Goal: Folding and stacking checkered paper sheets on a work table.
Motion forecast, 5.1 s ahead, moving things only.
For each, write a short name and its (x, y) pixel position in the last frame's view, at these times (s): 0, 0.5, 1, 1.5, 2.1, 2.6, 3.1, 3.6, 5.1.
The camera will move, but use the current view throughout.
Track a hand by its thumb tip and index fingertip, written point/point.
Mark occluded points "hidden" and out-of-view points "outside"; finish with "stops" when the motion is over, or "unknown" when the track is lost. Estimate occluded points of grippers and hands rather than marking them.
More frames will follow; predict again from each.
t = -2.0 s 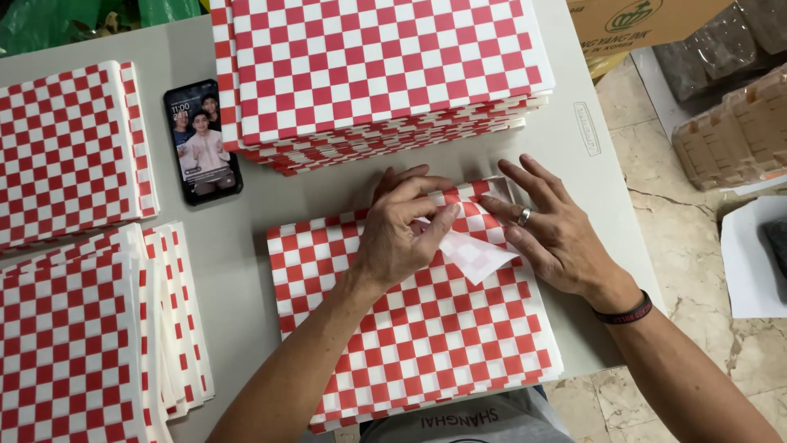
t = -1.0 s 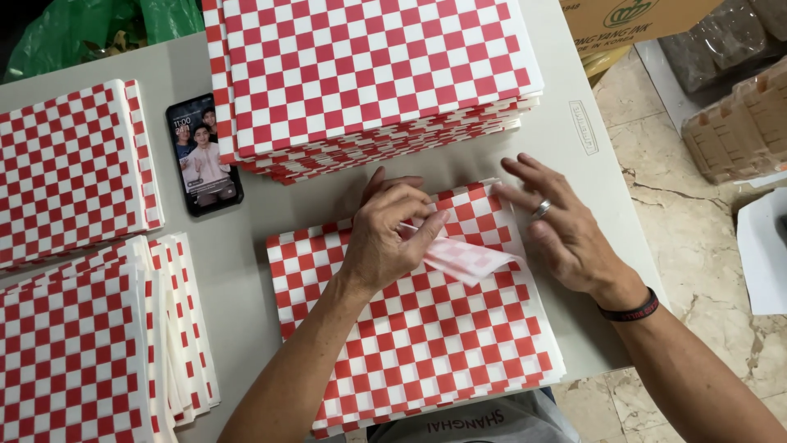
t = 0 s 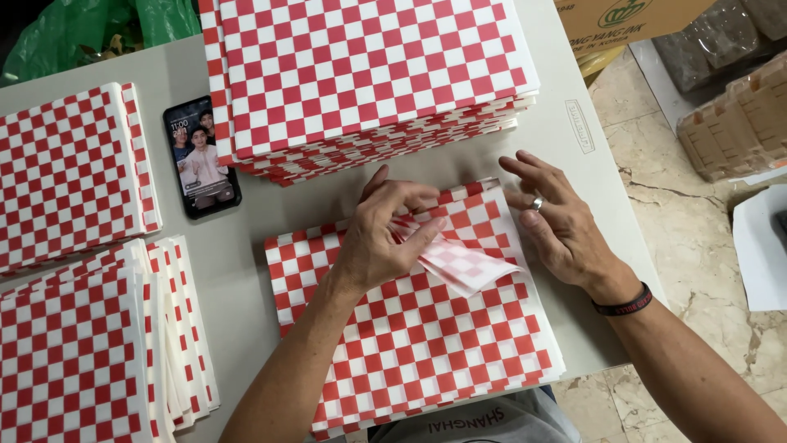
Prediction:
red-and-white checkered paper sheets: (462, 269) (461, 256) (457, 278) (457, 271) (454, 293) (455, 290) (456, 285) (460, 284) (470, 292)
left hand: (441, 226)/(433, 202) (442, 218)/(421, 238) (422, 247)/(442, 244) (408, 262)/(419, 251) (393, 232)/(421, 263) (432, 242)/(417, 254) (431, 240)/(413, 258) (432, 249)/(421, 218) (440, 238)/(446, 232)
right hand: (523, 214)/(493, 193) (509, 226)/(479, 210) (445, 188)/(477, 201) (429, 224)/(433, 216) (517, 252)/(489, 211) (528, 250)/(494, 205) (498, 253)/(474, 217) (527, 243)/(497, 199) (541, 246)/(514, 218)

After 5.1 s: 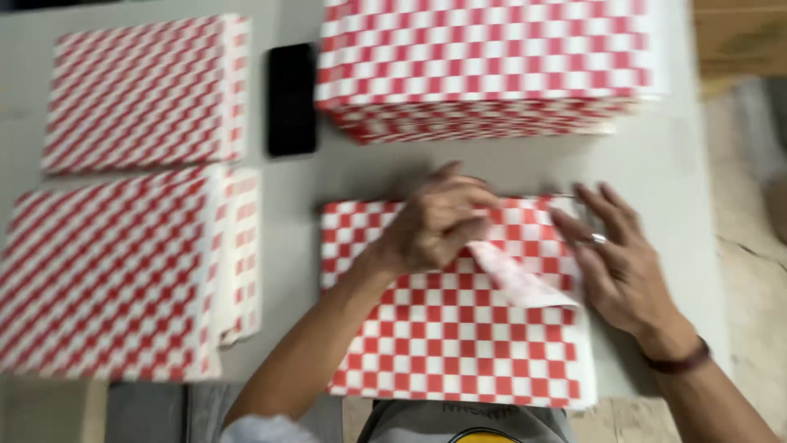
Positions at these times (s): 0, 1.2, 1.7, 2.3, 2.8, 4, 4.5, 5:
red-and-white checkered paper sheets: (512, 281) (497, 282) (494, 285) (498, 279) (495, 281) (497, 284) (496, 278) (491, 290)
left hand: (488, 224)/(493, 220) (471, 242)/(460, 217) (470, 237)/(445, 247) (470, 236)/(451, 245) (463, 235)/(447, 246) (471, 238)/(461, 221) (470, 232)/(449, 243) (460, 221)/(453, 247)
right hand: (584, 245)/(560, 215) (578, 244)/(555, 190) (551, 247)/(524, 212) (561, 238)/(534, 203) (570, 240)/(542, 198) (565, 247)/(540, 197) (555, 245)/(527, 210) (565, 241)/(536, 205)

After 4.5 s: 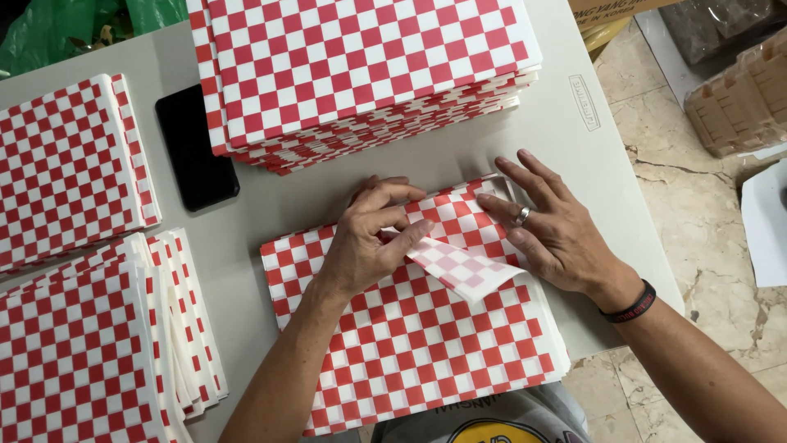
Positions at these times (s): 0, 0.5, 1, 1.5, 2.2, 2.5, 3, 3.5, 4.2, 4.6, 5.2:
red-and-white checkered paper sheets: (462, 272) (457, 286) (462, 271) (463, 266) (452, 294) (463, 270) (460, 279) stops
left hand: (429, 228)/(410, 242) (414, 221)/(415, 246) (427, 228)/(412, 236) (427, 226)/(411, 242) (422, 225)/(409, 250) (434, 236)/(412, 243) (431, 239)/(426, 233) (429, 231)/(412, 244) (433, 236)/(408, 247) (432, 235)/(418, 216) (434, 236)/(408, 244)
right hand: (516, 230)/(485, 197) (524, 226)/(493, 191) (517, 237)/(486, 193) (519, 228)/(486, 193) (525, 226)/(491, 192) (516, 231)/(483, 198) (531, 225)/(496, 188) (515, 236)/(481, 203) (519, 227)/(488, 193) (531, 225)/(499, 179) (517, 232)/(485, 199)

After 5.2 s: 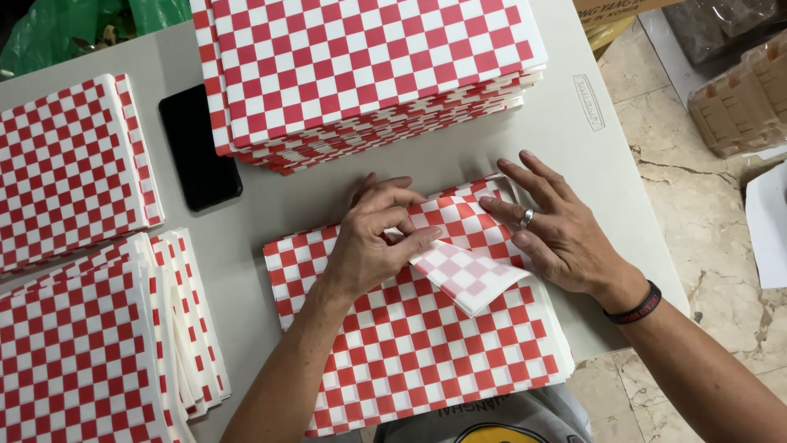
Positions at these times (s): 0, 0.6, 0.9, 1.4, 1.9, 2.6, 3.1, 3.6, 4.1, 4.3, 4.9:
left hand: (437, 237)/(411, 246) (429, 229)/(420, 244) (437, 235)/(421, 238) (431, 230)/(415, 247) (435, 233)/(417, 239) (436, 233)/(419, 238) (430, 227)/(420, 244) (435, 230)/(413, 243) (425, 222)/(416, 244) stops

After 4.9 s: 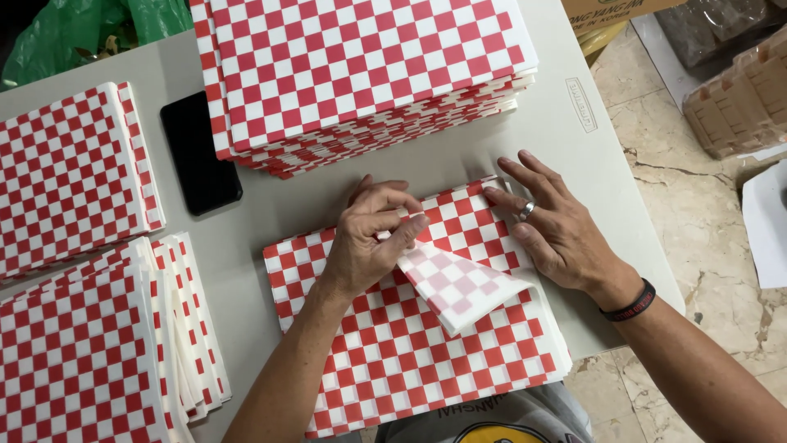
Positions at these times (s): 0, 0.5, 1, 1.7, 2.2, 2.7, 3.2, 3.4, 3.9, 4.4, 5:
red-and-white checkered paper sheets: (455, 288) (461, 278) (460, 276) (461, 258) (460, 274) (460, 272) (463, 269) (459, 278) (461, 273) (467, 259) (461, 273)
left hand: (425, 225)/(415, 245) (427, 229)/(406, 243) (429, 228)/(404, 250) (421, 229)/(410, 241) (433, 233)/(418, 234) (418, 227)/(413, 247) (433, 234)/(419, 214) (425, 235)/(411, 241) (438, 232)/(415, 238) (428, 219)/(412, 191) (431, 233)/(412, 242)
right hand: (519, 227)/(491, 189) (523, 233)/(495, 180) (518, 230)/(486, 195) (524, 228)/(490, 192) (524, 232)/(493, 184) (522, 227)/(491, 193) (525, 230)/(497, 182) (523, 232)/(495, 201) (518, 241)/(493, 200) (522, 232)/(500, 172) (498, 238)/(470, 202)

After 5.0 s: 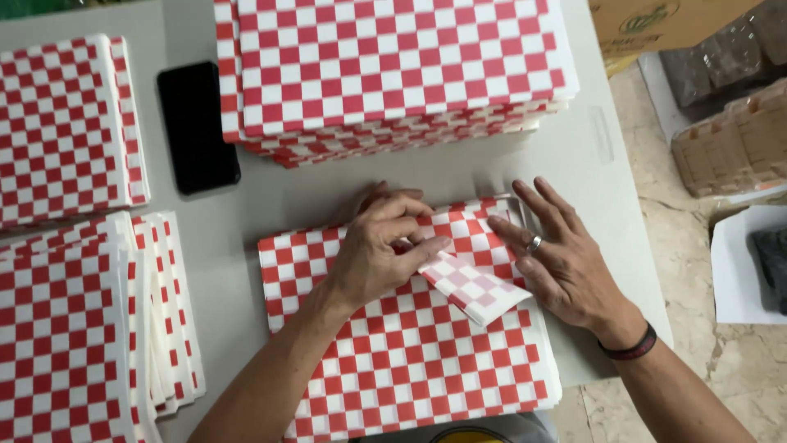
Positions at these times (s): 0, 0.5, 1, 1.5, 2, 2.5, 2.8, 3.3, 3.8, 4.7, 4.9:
left hand: (445, 245)/(423, 251) (450, 249)/(419, 261) (451, 255)/(438, 240) (451, 245)/(422, 258) (454, 246)/(428, 251) (454, 247)/(424, 253) (456, 255)/(438, 220) (455, 247)/(428, 254) (450, 235)/(428, 261) (454, 241)/(429, 257) (453, 244)/(427, 253)
right hand: (517, 261)/(490, 219) (530, 251)/(505, 208) (540, 257)/(520, 198) (527, 256)/(505, 214) (541, 255)/(518, 201) (527, 263)/(503, 211) (549, 252)/(523, 198) (529, 260)/(503, 215) (541, 253)/(515, 209) (542, 253)/(514, 210) (530, 255)/(507, 214)

